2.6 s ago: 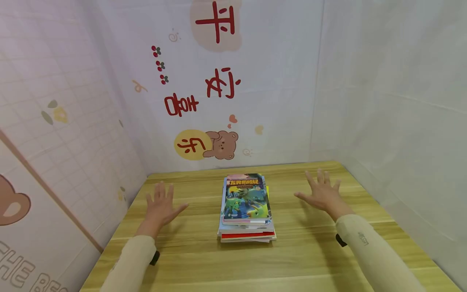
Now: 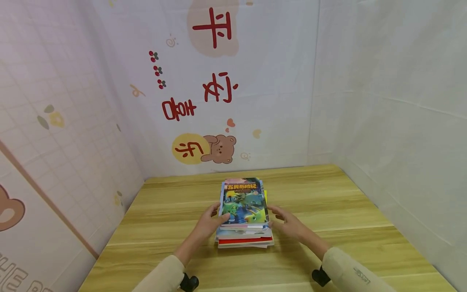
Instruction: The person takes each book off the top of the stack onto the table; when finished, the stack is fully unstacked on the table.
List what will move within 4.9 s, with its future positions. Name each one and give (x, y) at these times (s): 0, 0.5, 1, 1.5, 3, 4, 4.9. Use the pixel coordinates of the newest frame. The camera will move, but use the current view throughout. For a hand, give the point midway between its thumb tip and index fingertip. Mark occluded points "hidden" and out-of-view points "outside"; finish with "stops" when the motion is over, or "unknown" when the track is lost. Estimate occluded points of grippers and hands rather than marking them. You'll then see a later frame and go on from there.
green and blue cartoon book: (244, 203) (243, 203) (243, 202) (240, 202) (216, 197) (172, 195) (158, 200)
left hand: (223, 210) (225, 213) (227, 215) (223, 214) (196, 208) (154, 204) (134, 200)

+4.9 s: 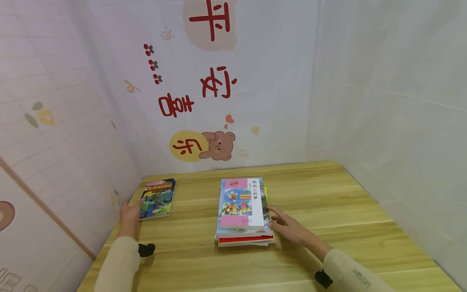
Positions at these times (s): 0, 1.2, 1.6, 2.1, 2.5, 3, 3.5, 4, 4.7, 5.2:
pink and white book: (242, 203) (242, 203) (242, 203) (242, 203) (241, 204) (238, 204) (237, 206) (233, 204) (227, 203) (204, 186)
left hand: (131, 199) (200, 200) (216, 212) (221, 216) (223, 218) (219, 217) (218, 218) (211, 216) (205, 214) (184, 200)

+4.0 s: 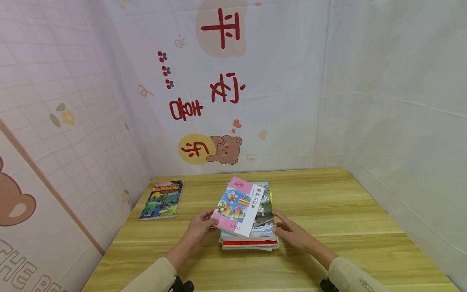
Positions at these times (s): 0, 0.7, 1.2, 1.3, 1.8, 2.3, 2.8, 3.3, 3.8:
pink and white book: (238, 207) (232, 205) (210, 188) (204, 186) (198, 188) (199, 193) stops
left hand: (216, 217) (210, 215) (190, 200) (186, 198) (181, 198) (183, 202) (185, 197) (190, 195) (205, 197)

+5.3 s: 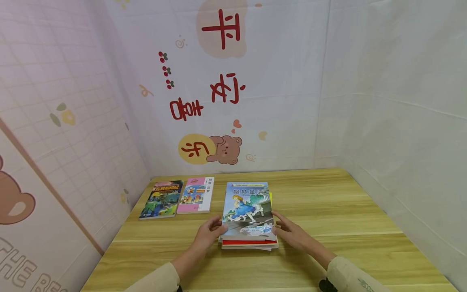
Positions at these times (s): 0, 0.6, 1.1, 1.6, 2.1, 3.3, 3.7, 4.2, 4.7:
large blue fairy tale book with girl: (248, 210) (248, 210) (248, 211) (245, 211) (239, 211) (234, 211) (231, 211) (225, 211) (217, 208)
left hand: (223, 223) (227, 227) (227, 227) (224, 226) (216, 226) (207, 225) (204, 224) (198, 225) (189, 223)

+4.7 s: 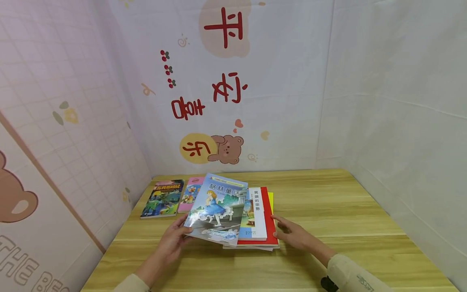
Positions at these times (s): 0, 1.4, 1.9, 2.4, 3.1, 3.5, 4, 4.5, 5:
large blue fairy tale book with girl: (217, 208) hidden (141, 249) stops

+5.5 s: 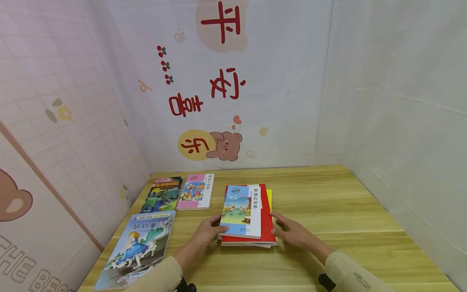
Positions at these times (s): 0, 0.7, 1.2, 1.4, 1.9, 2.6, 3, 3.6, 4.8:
light blue and white landscape book: (241, 211) (238, 211) (231, 211) (229, 212) (226, 209) (203, 205) (189, 219) (190, 236) (192, 240)
left hand: (225, 222) (221, 223) (213, 222) (212, 221) (207, 219) (184, 219) (169, 233) (170, 248) (205, 214)

